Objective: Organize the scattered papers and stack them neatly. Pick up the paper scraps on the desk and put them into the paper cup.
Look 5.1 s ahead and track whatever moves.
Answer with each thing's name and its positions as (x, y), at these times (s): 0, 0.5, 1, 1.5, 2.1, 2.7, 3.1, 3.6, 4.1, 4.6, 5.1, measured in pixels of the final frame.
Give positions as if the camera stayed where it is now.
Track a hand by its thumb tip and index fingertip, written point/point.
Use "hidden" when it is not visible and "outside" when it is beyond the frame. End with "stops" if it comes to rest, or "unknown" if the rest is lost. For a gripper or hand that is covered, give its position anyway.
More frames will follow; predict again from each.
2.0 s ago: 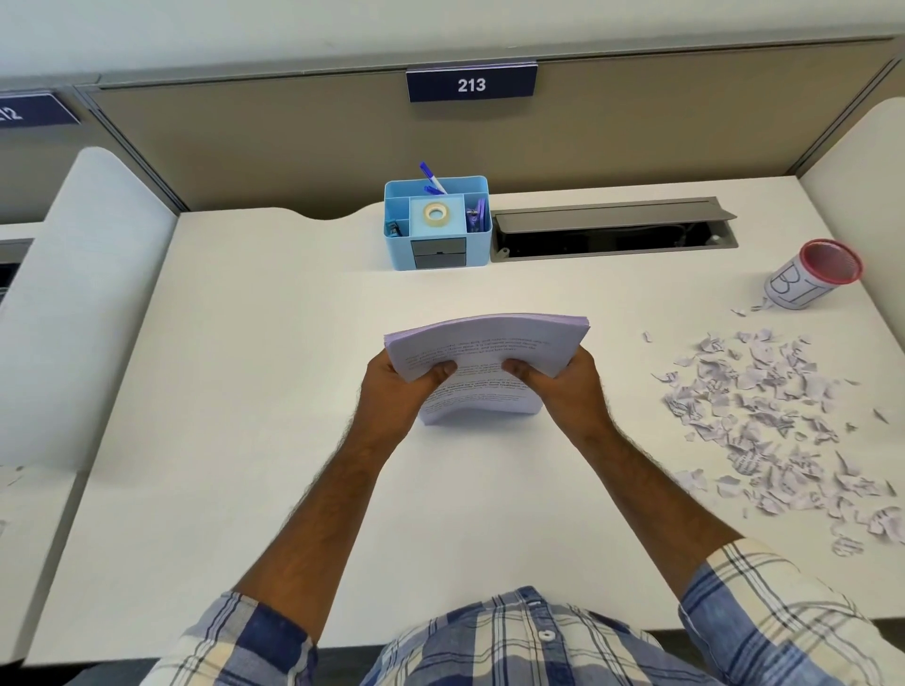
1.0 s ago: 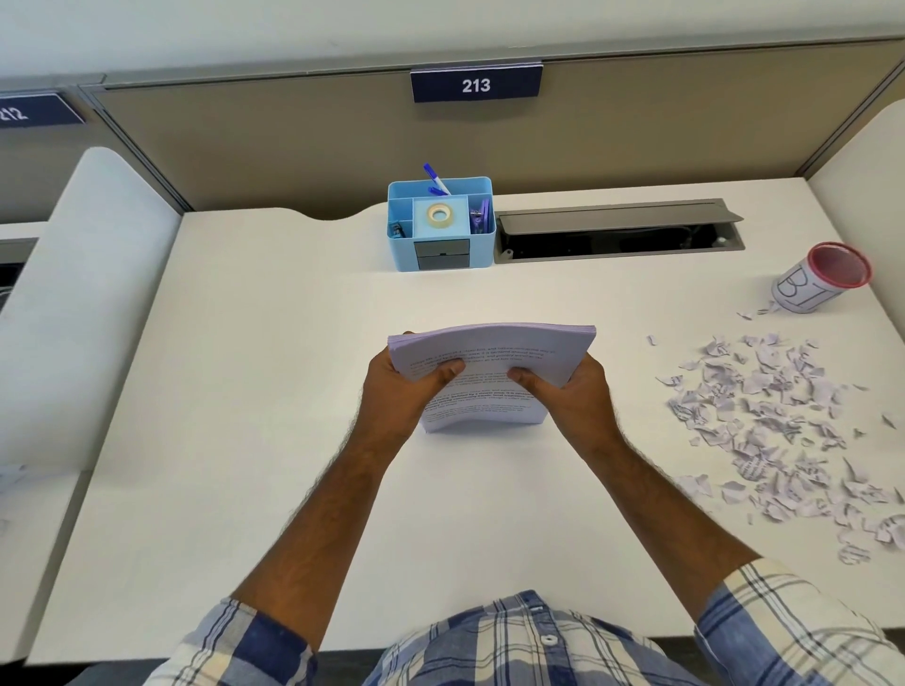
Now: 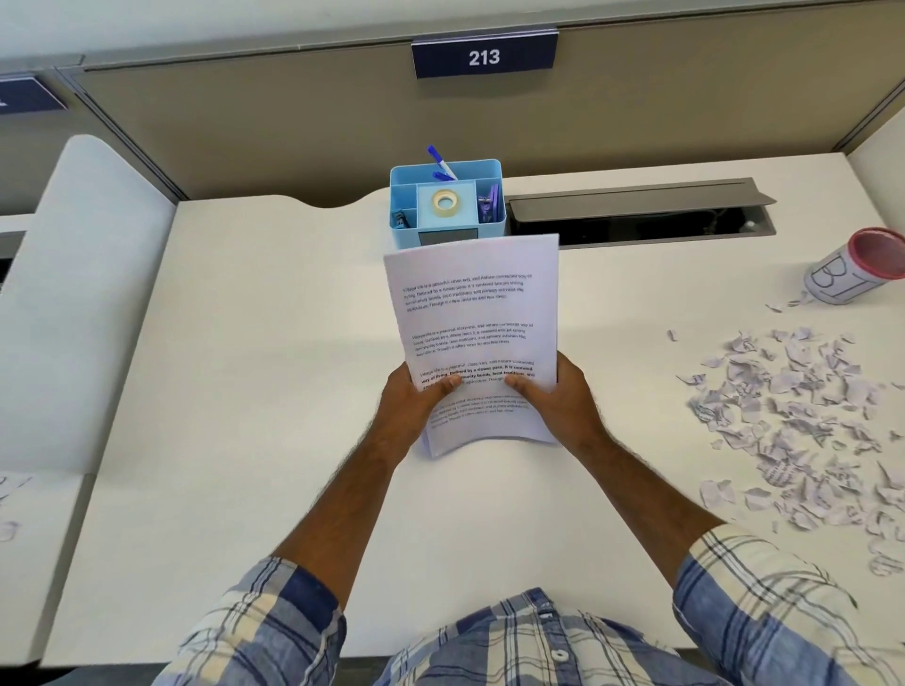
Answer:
stack of printed papers: (478, 344) (469, 346) (462, 343) stops
pinch of tiny paper scraps: (785, 304) (785, 304) (785, 304) (785, 304) (785, 304) (785, 304) (785, 304) (785, 304) (767, 332) (797, 322) (888, 251)
left hand: (461, 377)/(446, 361) (446, 365)/(433, 350) (441, 360)/(422, 353) (441, 389)/(405, 361) (517, 397)/(489, 351) (653, 403)/(620, 359) (642, 368)/(621, 338) (642, 355)/(620, 326) stops
right hand: (509, 378)/(521, 356) (488, 365)/(502, 350) (488, 365)/(509, 351) (497, 388)/(525, 361) (605, 422)/(630, 389) (755, 421)/(758, 384) (822, 359)/(823, 329) (796, 319)/(781, 297) (789, 342)/(771, 335) (813, 321)/(797, 315) (904, 250)/(892, 242)

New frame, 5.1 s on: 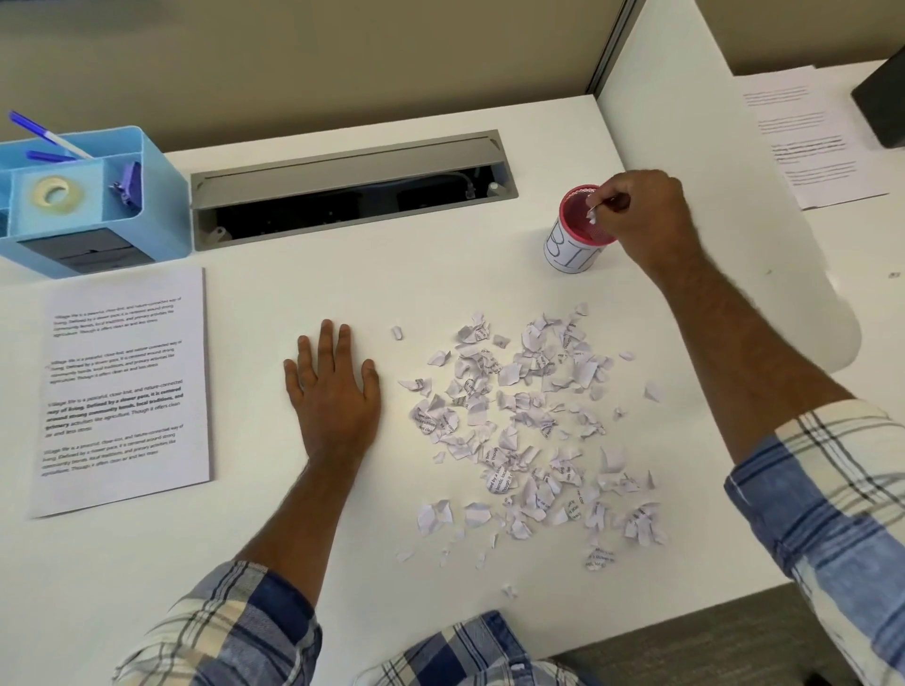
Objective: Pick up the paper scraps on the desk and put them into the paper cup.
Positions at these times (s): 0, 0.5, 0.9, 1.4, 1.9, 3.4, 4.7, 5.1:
pinch of white paper scraps: (568, 325) (568, 325) (568, 325) (553, 329) (539, 332) (591, 293) (591, 207) hidden
right hand: (602, 212)/(593, 204) (615, 211)/(604, 201) (603, 220)/(594, 209) (549, 326)/(549, 302) (548, 330)/(539, 332) (577, 297)/(570, 289) (590, 206)/(589, 197) (562, 241)/(546, 226)

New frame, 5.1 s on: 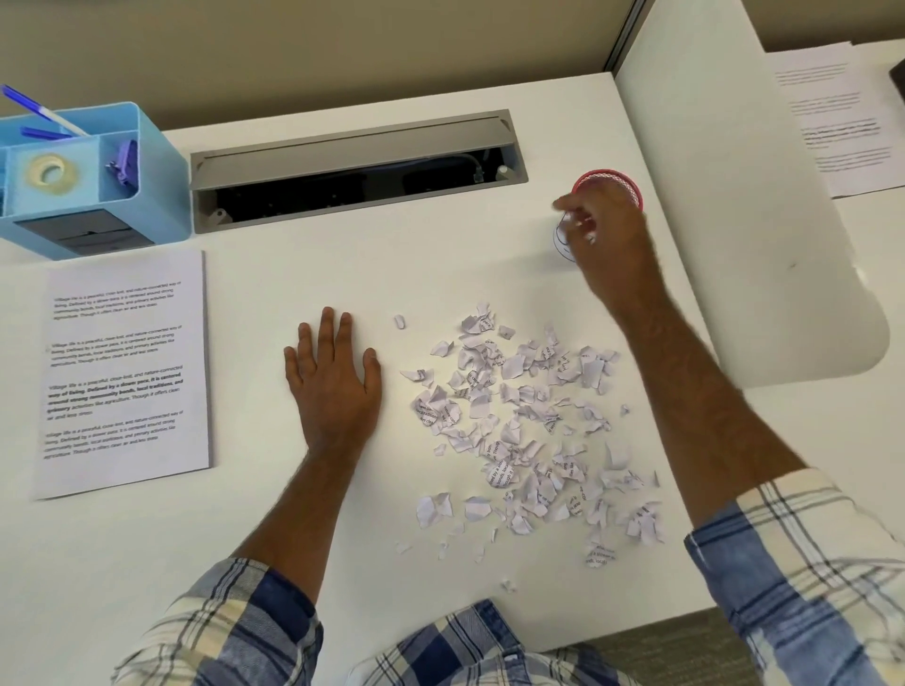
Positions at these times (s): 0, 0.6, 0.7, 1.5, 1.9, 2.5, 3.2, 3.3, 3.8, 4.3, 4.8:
pinch of white paper scraps: (477, 321) (467, 340) (469, 341) (592, 210) hidden hidden hidden hidden hidden hidden hidden
pinch of white paper scraps: hidden hidden hidden (400, 323) (400, 323) (420, 340) (442, 360) (448, 362) (564, 241) hidden hidden
right hand: (573, 229)/(556, 212) (464, 357)/(457, 331) (471, 350)/(461, 337) (597, 202)/(587, 192) (625, 194)/(607, 181) (427, 327)/(392, 314) (489, 377)/(449, 367) (487, 374)/(457, 368) (552, 248)/(544, 239) (634, 195)/(614, 173) (689, 345)/(686, 314)

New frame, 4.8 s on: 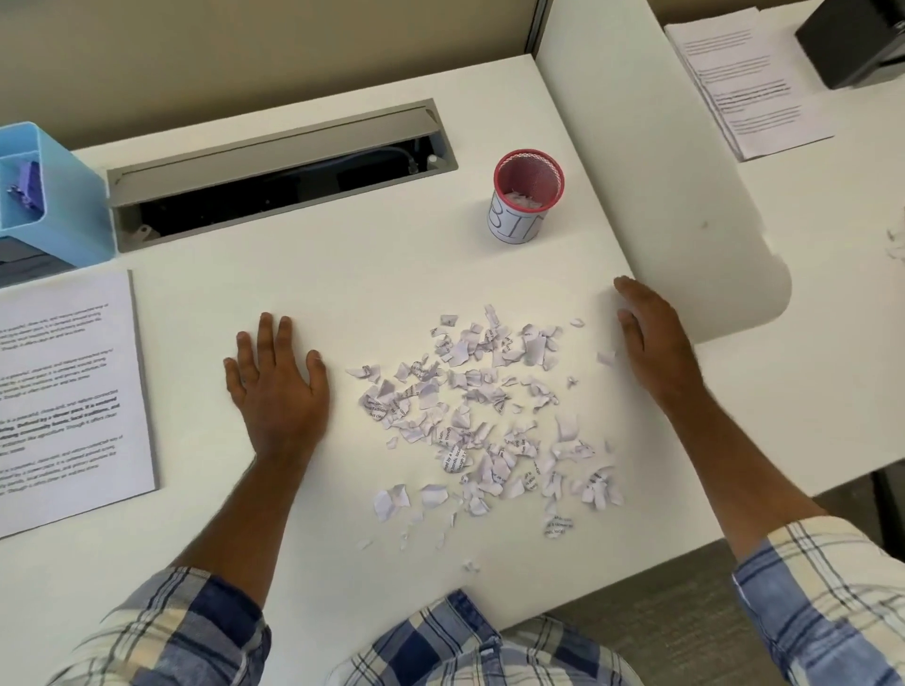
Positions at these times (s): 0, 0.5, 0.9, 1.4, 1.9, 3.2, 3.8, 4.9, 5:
bunch of torn paper scraps: (380, 399) (380, 399) (380, 399) (377, 391) (366, 383) (523, 175) (529, 192) stops
left hand: (306, 359)/(277, 327) (310, 357)/(282, 324) (366, 378)/(344, 343) (377, 397)/(383, 376) (362, 386)/(376, 375) (514, 177)/(519, 163) (515, 172)/(530, 162) (452, 351)/(451, 346) (445, 350)/(448, 348)
right hand: (626, 313)/(620, 283) (621, 327)/(616, 298) (616, 328)/(617, 297) stops

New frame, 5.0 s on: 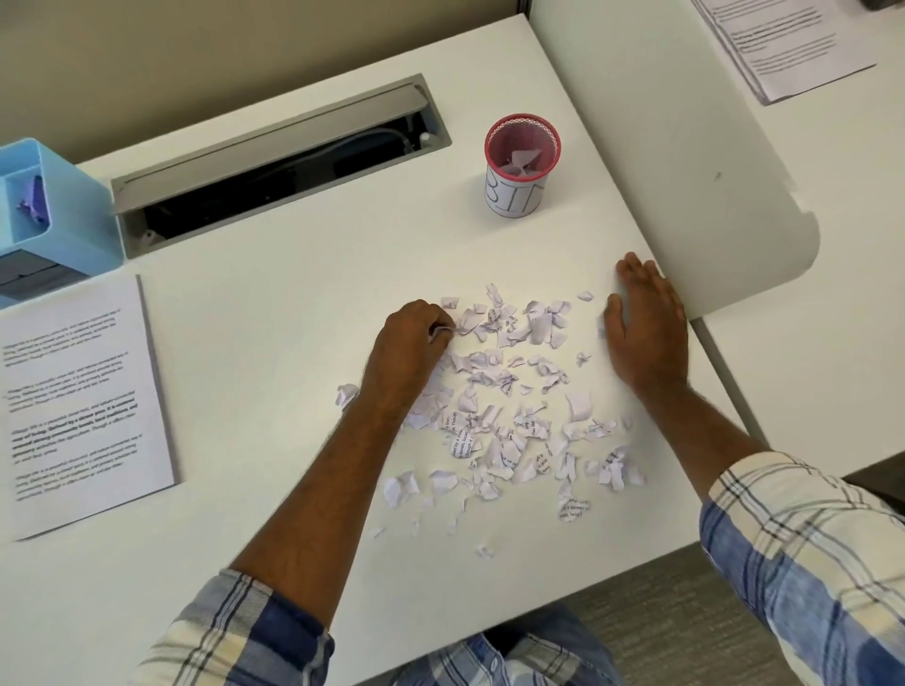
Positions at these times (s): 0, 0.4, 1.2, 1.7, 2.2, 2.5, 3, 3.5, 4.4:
pinch of white paper scraps: (441, 330) (468, 253) hidden hidden hidden hidden hidden hidden hidden
pinch of white paper scraps: hidden (492, 322) (492, 322) (492, 322) (477, 326) (486, 258) (531, 141) hidden hidden
left hand: (444, 332)/(448, 330) (467, 257)/(469, 252) (491, 152)/(502, 146) (498, 340)/(494, 306) (464, 328)/(475, 323) (479, 270)/(489, 265) (528, 147)/(529, 135) (519, 158)/(520, 152) (532, 310)/(537, 306)

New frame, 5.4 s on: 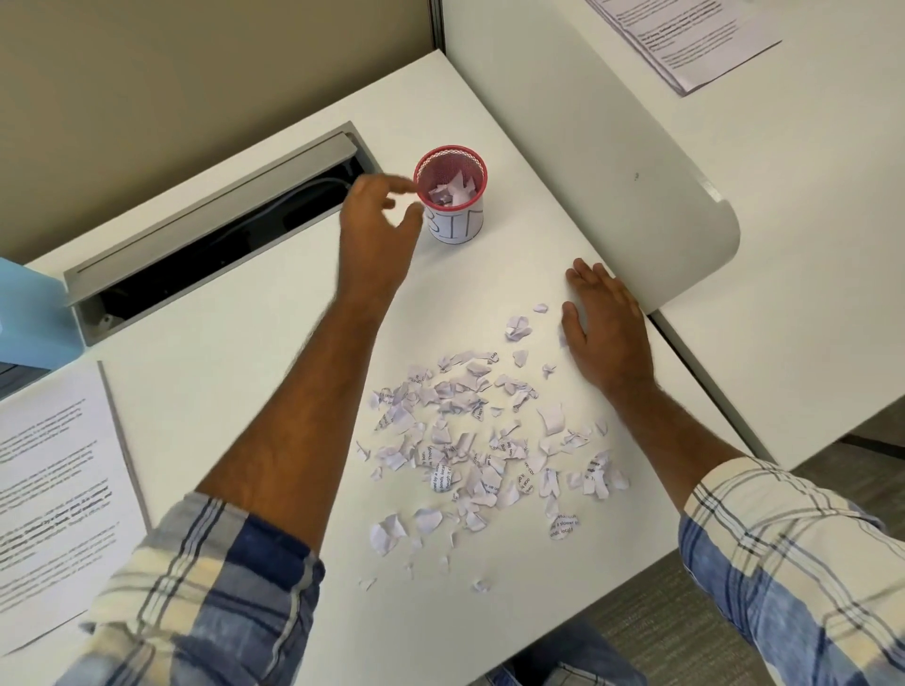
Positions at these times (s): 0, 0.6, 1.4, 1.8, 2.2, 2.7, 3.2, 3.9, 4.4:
pinch of white paper scraps: (518, 328) (518, 328) (514, 351) (512, 362) (501, 303) (446, 172) hidden hidden hidden
bunch of torn paper scraps: hidden hidden hidden hidden (393, 404) (393, 404) (393, 404) (390, 404) (396, 319)
left hand: (415, 210)/(415, 194) (268, 415)/(241, 395) (269, 419)/(234, 396) stops
right hand: (574, 305)/(575, 273) (573, 306)/(574, 274) (512, 356)/(496, 325) (532, 369)/(512, 358) (507, 303)/(495, 296) (464, 170)/(444, 153) (436, 325)/(427, 312) (404, 395)/(397, 398) (407, 314)/(400, 309)

